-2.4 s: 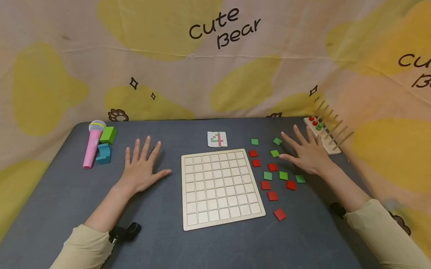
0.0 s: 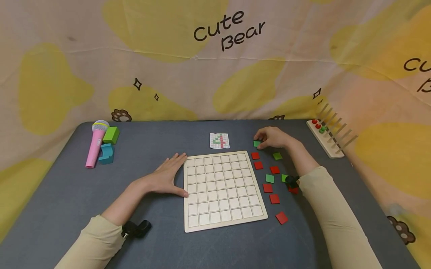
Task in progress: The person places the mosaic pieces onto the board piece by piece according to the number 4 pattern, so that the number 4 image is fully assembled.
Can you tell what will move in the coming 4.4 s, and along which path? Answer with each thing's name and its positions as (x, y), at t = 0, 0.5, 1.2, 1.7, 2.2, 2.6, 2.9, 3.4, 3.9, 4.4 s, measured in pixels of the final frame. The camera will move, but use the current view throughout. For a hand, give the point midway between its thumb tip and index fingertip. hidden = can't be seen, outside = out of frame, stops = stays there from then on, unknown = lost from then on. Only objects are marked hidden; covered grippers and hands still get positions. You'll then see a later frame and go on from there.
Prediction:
green square mosaic tile: (257, 143) (257, 144) (255, 142) (239, 145) (228, 154) (225, 157) stops
right hand: (254, 144) (254, 145) (253, 141) (236, 143) (225, 152) (222, 156) (222, 157) (222, 157) (222, 157) (239, 142)

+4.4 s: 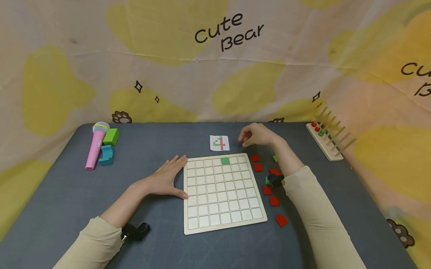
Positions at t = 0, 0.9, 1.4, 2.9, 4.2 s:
green square mosaic tile: (280, 146) (280, 146) (280, 146) (271, 144) (229, 158)
right hand: (239, 144) (276, 142) (277, 147) (268, 143) (227, 157)

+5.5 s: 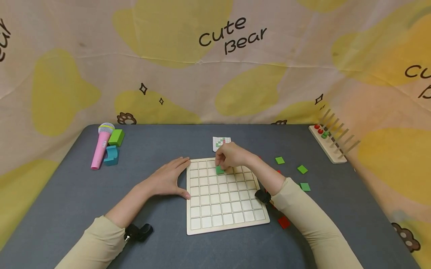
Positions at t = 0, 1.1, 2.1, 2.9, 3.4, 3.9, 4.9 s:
lime green square mosaic tile: (279, 160) (279, 160) (279, 160) (279, 160) (279, 160) (280, 159) (250, 163)
right hand: (217, 168) (221, 159) (275, 152) (279, 160) (279, 161) (279, 159) (247, 162)

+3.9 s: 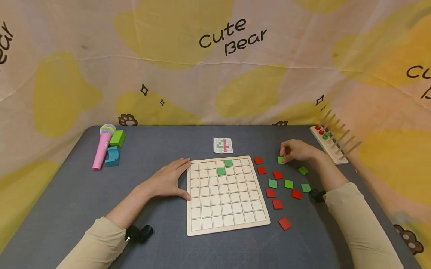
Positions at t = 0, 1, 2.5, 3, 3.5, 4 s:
lime green square mosaic tile: (281, 160) (250, 164) (213, 178) stops
right hand: (280, 160) (248, 163) (211, 176) (211, 179) (211, 178) (214, 169)

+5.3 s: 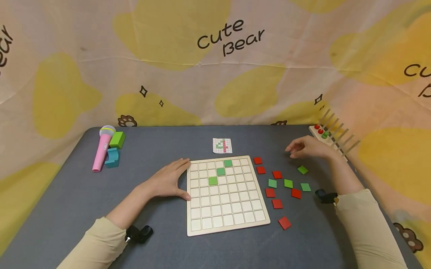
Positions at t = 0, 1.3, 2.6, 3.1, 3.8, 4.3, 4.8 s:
lime green square mosaic tile: (302, 170) (302, 169) (284, 161) (259, 163) (226, 173) (207, 180) (204, 189)
right hand: (287, 155) (301, 171) (282, 162) (256, 162) (222, 172) (204, 178) (202, 186)

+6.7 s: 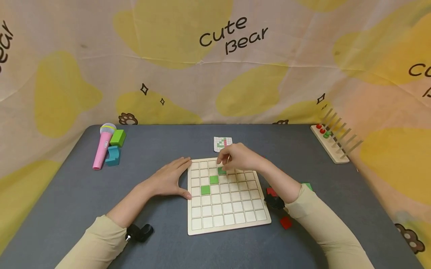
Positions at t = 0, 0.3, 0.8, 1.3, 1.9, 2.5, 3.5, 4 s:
green square mosaic tile: (273, 182) (273, 182) (273, 182) (273, 182) (273, 183) (272, 182) (257, 177) (237, 179)
right hand: (218, 168) (237, 161) (263, 169) (270, 180) (272, 183) (272, 183) (255, 177) (234, 177)

